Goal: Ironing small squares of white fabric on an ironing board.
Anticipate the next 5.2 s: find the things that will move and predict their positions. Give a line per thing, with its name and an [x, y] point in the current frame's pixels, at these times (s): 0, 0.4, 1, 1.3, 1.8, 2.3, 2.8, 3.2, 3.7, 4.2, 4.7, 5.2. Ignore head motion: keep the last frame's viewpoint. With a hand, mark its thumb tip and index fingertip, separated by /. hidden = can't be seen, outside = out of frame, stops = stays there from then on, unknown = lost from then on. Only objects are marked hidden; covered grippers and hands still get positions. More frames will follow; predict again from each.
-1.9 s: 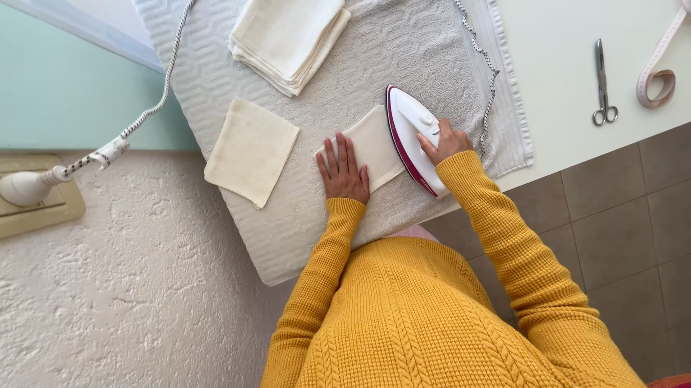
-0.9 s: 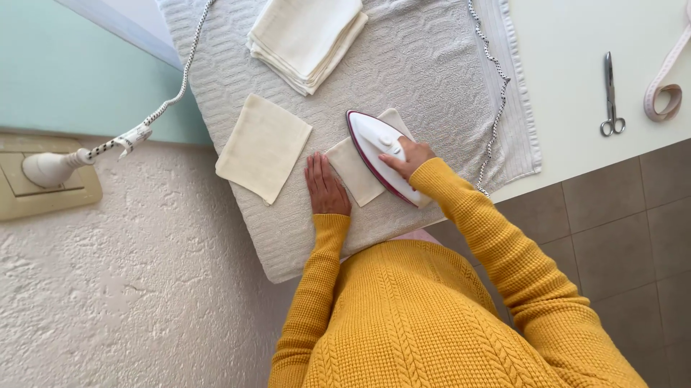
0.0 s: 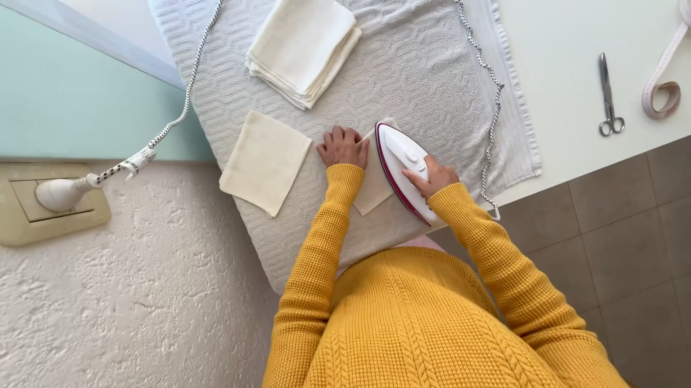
white and magenta iron: [406, 170] [406, 168] [403, 169] [386, 165] [394, 164] [386, 156] [424, 121] [378, 162] [362, 187] [460, 185] [496, 167] [467, 154]
small white fabric square: [374, 172] [372, 170] [368, 171] [368, 168] [366, 166] [369, 169] [372, 166] [364, 174] [378, 159] [376, 172] [391, 171] [386, 161]
left hand: [367, 142]/[356, 140] [361, 142]/[352, 139] [346, 150]/[335, 151] [344, 161]/[324, 154] [369, 198]/[350, 194] [371, 211]/[355, 203] [362, 200]/[343, 194] [339, 187]/[322, 172] [325, 200]/[321, 188] [377, 145]/[365, 134] [389, 155]/[380, 152] [351, 183]/[345, 177]
right hand: [405, 170]/[424, 167] [404, 169]/[424, 163] [402, 171]/[421, 164] [384, 173]/[403, 160] [389, 174]/[407, 154] [379, 163]/[400, 144] [414, 121]/[434, 112] [374, 162]/[395, 152] [358, 192]/[381, 180] [456, 182]/[474, 187] [498, 163]/[509, 170] [466, 159]/[484, 152]

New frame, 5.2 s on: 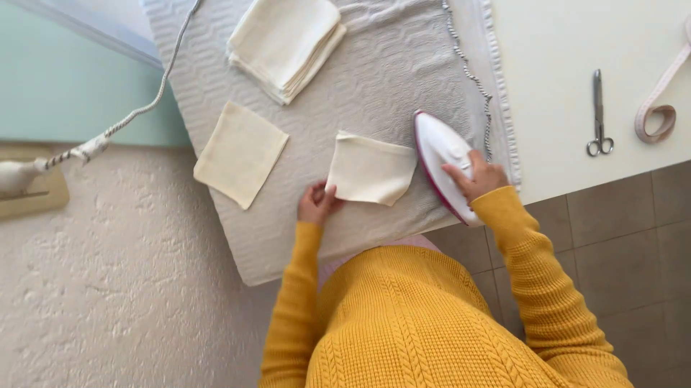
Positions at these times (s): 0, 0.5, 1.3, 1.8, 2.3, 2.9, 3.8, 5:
white and magenta iron: [447, 164] [410, 172] [376, 164] [354, 152] [343, 142] [345, 144] [343, 144] [340, 151]
small white fabric square: [370, 169] [361, 165] [349, 177] [343, 177] [345, 176] [342, 177] [335, 174] [309, 171]
left hand: [334, 190]/[329, 184] [343, 136]/[332, 121] [326, 129]/[323, 127] [328, 174]/[311, 155] [348, 186]/[320, 166] [347, 186]/[320, 165] [348, 186]/[321, 165] [315, 211]/[292, 194]
right hand: [445, 169]/[464, 163] [407, 187]/[425, 171] [374, 174]/[396, 165] [349, 161]/[371, 149] [341, 154]/[364, 143] [342, 154]/[366, 144] [342, 154]/[366, 141] [340, 162]/[361, 148]

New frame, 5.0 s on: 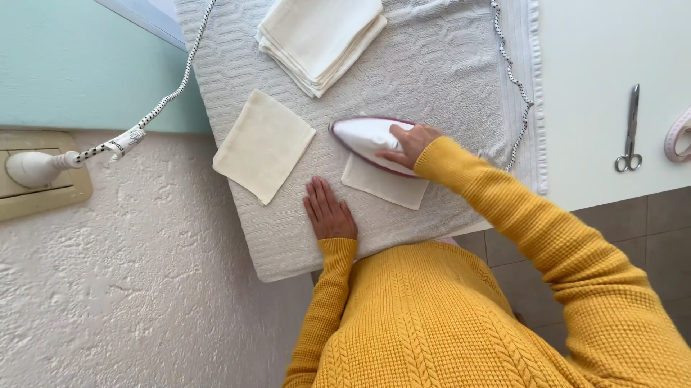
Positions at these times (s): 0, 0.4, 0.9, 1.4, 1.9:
white and magenta iron: [378, 142] [374, 170] [391, 147] [390, 134] [391, 132]
left hand: [343, 201]/[322, 182] [343, 201]/[318, 184] [346, 200]/[323, 180] [367, 163]/[351, 132] [371, 164]/[356, 131]
right hand: [378, 154]/[398, 141] [372, 182]/[393, 165] [387, 156]/[412, 145] [389, 138]/[412, 128] [390, 132]/[415, 125]

